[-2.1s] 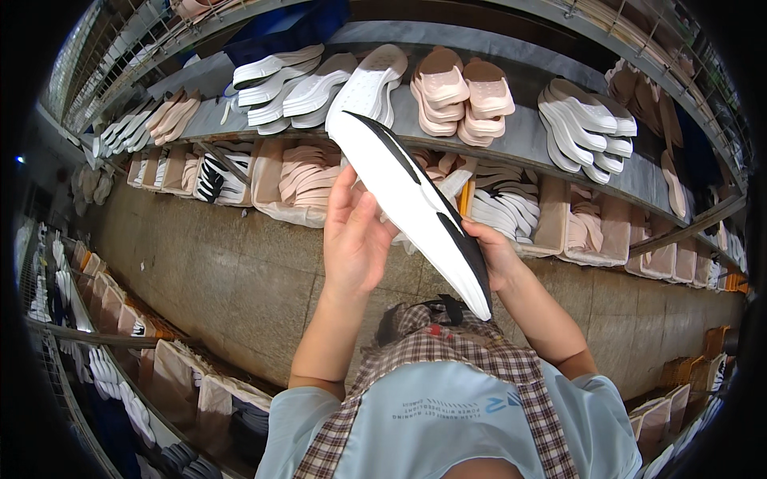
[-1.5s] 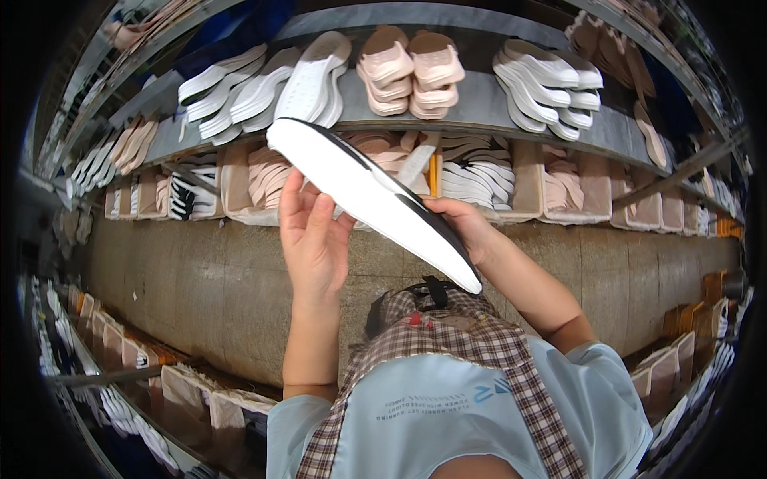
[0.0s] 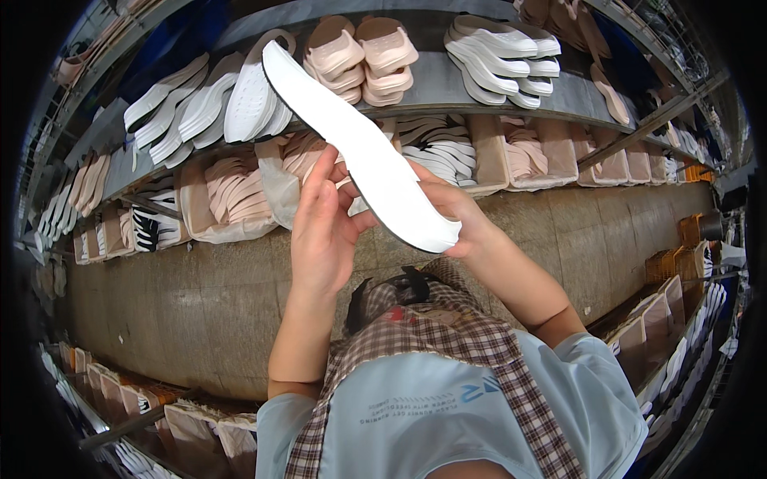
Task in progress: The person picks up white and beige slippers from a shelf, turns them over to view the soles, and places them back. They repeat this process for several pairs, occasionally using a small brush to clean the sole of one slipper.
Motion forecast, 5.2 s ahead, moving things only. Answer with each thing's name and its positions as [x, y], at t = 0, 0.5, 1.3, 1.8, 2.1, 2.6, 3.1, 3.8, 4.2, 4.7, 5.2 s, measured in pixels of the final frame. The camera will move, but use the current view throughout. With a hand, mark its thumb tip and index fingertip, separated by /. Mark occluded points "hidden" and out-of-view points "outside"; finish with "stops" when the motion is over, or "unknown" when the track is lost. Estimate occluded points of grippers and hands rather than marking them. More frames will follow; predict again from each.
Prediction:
white slipper sole with black tread: [357, 150] [349, 151] [382, 146] [418, 150] [459, 129] [488, 55] [510, 23] [560, 52] [566, 51] [574, 55] [583, 61]
stack of white slipper soles: [536, 63] [536, 63] [536, 63] [536, 63] [536, 63] [536, 63] [536, 63] [556, 77] [559, 75] [564, 80] [576, 77]
left hand: [325, 180]/[335, 145] [316, 188]/[326, 149] [359, 196]/[355, 154] [403, 154]/[427, 142] [456, 139]/[471, 125] [489, 49]/[483, 40] [521, 21]/[510, 14] [565, 44]/[557, 34] [572, 46]/[561, 36] [578, 51]/[563, 45] [582, 57]/[576, 53]
right hand: [408, 180]/[375, 156] [406, 189]/[364, 160] [430, 191]/[393, 177] [528, 181]/[498, 165] [556, 170]/[535, 164] [551, 151]/[542, 143] [542, 108]/[523, 110] [577, 116]/[564, 118] [574, 121]/[564, 120] [568, 131]/[566, 128] [590, 79]/[598, 79]

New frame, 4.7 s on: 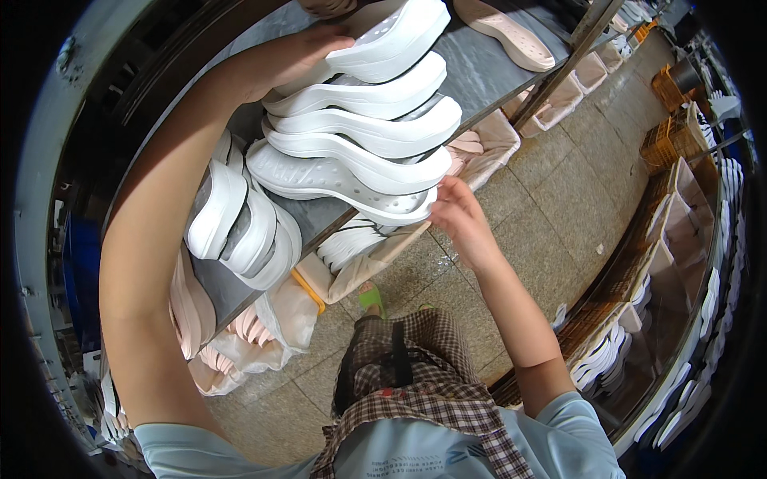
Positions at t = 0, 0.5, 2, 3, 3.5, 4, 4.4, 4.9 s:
white slipper sole with black tread: [372, 46] [385, 55] [369, 67] [345, 58] [367, 169] [443, 318] [518, 354] [509, 343]
stack of white slipper soles: [362, 141] [356, 159] [331, 192] [305, 198] [331, 257] [408, 401] stops
left hand: [360, 44]/[351, 34] [364, 61]/[371, 39] [305, 95]/[338, 67] [286, 79]/[298, 59] [282, 228]/[302, 202] [418, 355]/[441, 359] [465, 380]/[482, 397] [516, 407]/[529, 417]
right hand: [437, 198]/[439, 174] [404, 112]/[442, 64] [397, 147]/[439, 82] [377, 211]/[410, 120] [504, 172]/[451, 114] [467, 417]/[524, 363] [524, 425]/[563, 329] [510, 332]/[458, 308]

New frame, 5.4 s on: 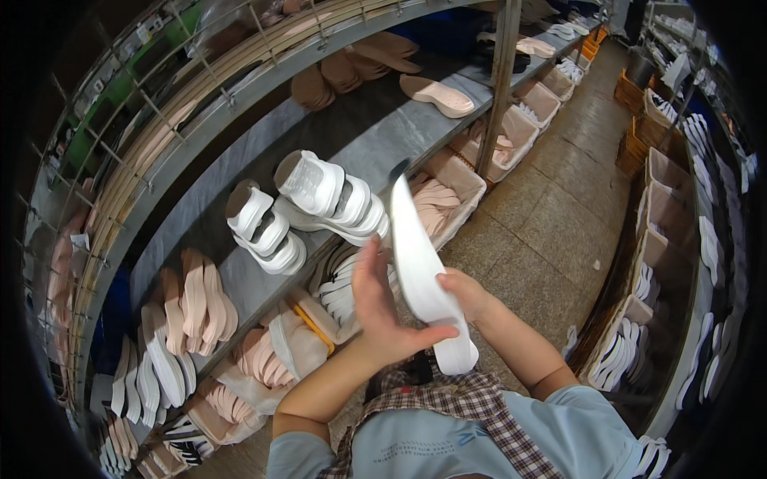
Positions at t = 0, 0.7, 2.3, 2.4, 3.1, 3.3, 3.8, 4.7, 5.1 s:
white slipper sole with black tread: [425, 269] [275, 302] outside outside outside outside [143, 474] [154, 466] [145, 465]
stack of white slipper soles: [331, 199] [312, 200] [246, 229] stops
small white brush: hidden hidden [136, 409] [136, 409] [136, 409] [136, 409] [132, 404] [125, 398] [119, 451]
left hand: [453, 328]/[383, 257] [322, 328]/[246, 298] outside outside outside outside outside/[136, 469] [145, 465]/[147, 455] [147, 469]/[137, 454]
right hand: [434, 277]/[403, 275] [370, 244]/[379, 206] [206, 467]/[202, 464] [200, 468]/[197, 464] [149, 424]/[145, 418] [152, 417]/[150, 411] [143, 404]/[138, 396] [130, 392]/[132, 386] [128, 451]/[123, 445]

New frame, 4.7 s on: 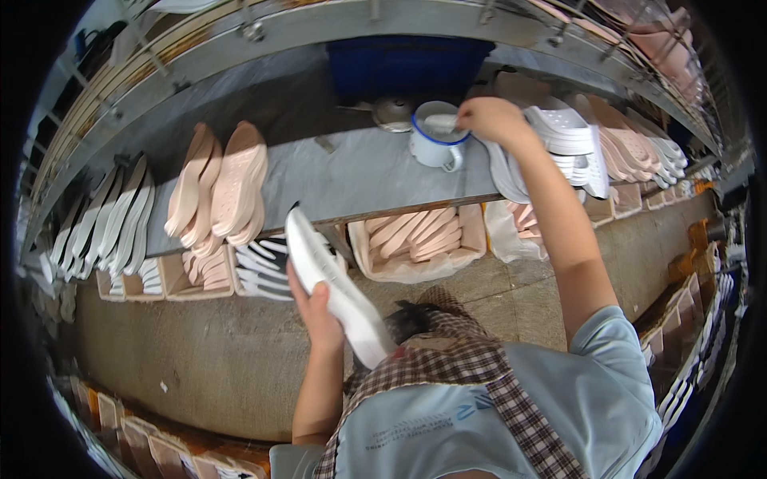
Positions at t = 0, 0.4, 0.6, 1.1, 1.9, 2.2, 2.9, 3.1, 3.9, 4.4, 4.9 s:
white slipper sole with black tread: [336, 287] [362, 281] [366, 286] [373, 293] [365, 302] [351, 304] [323, 298] [323, 295] [373, 304] [377, 311] [380, 308]
small white brush: [448, 122] [404, 212] [394, 233] [403, 229] [396, 155] [388, 167] [397, 162] stops
small metal scraper blade: [325, 144] [325, 144] [325, 144] [325, 144] [325, 144] [325, 144] hidden hidden [399, 272] [378, 273] [381, 268]
left hand: [320, 282]/[295, 256] [378, 294]/[329, 246] [387, 298]/[335, 251] [394, 304]/[343, 260] [389, 331]/[334, 280] [350, 316]/[306, 275] [331, 283]/[309, 265] [333, 283]/[315, 263] [398, 332]/[350, 278] [406, 336]/[355, 285] [408, 336]/[358, 286]
right hand: [462, 123]/[466, 120] [444, 220]/[432, 199] [436, 241]/[421, 220] [443, 233]/[429, 216] [415, 176]/[410, 173] [403, 173]/[394, 160] [301, 160]/[305, 150] [306, 184]/[309, 172] [398, 276]/[402, 266] [384, 284]/[391, 272] [390, 278]/[400, 272]

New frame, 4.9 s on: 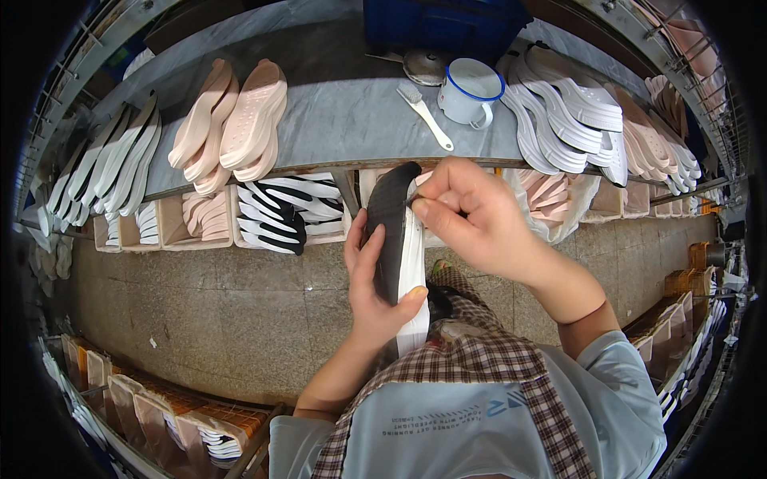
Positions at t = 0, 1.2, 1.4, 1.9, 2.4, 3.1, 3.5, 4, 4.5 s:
white slipper sole with black tread: [400, 254] [393, 249] [392, 248] [373, 252] [372, 246] [357, 255] [334, 269] [294, 288] [289, 286]
small white brush: [424, 114] [424, 114] [424, 114] [413, 107] [402, 201] [404, 143] [399, 104] [408, 114] [404, 119]
small metal scraper blade: [413, 201] [408, 209] [425, 112] [345, 111] stops
right hand: [421, 214]/[432, 210] [417, 207]/[421, 203] [419, 109]/[422, 112] [417, 122]/[426, 113] [438, 210]/[421, 188] [438, 175]/[427, 134] [417, 119]/[415, 105] [417, 120]/[415, 125] [402, 153]/[397, 144]

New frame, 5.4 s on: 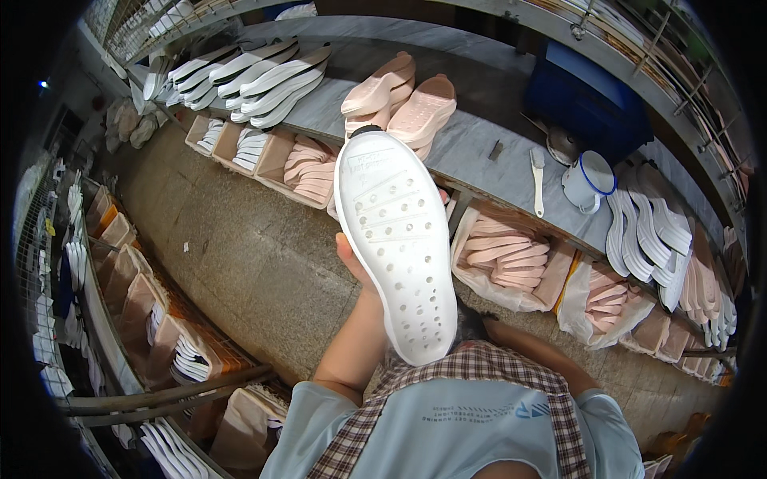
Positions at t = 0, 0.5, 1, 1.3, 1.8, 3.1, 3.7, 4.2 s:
white slipper sole with black tread: [398, 243] [400, 246] [413, 249] [415, 252] [459, 259] [455, 264] [462, 248] [466, 250]
dark red pen: hidden hidden hidden hidden [560, 252] [555, 218] hidden hidden
left hand: [331, 235]/[389, 174] [331, 239]/[403, 176] [353, 234]/[415, 183] [356, 226]/[423, 181] [394, 221]/[467, 196] [414, 245]/[462, 211] [460, 282]/[445, 202] [468, 292]/[450, 208]
right hand: [453, 324]/[452, 333] [479, 323]/[474, 330] [467, 329]/[468, 332] [505, 321]/[513, 322] [522, 245]/[524, 230] [566, 228]/[573, 219] [492, 332]/[490, 324] [491, 335]/[485, 332]

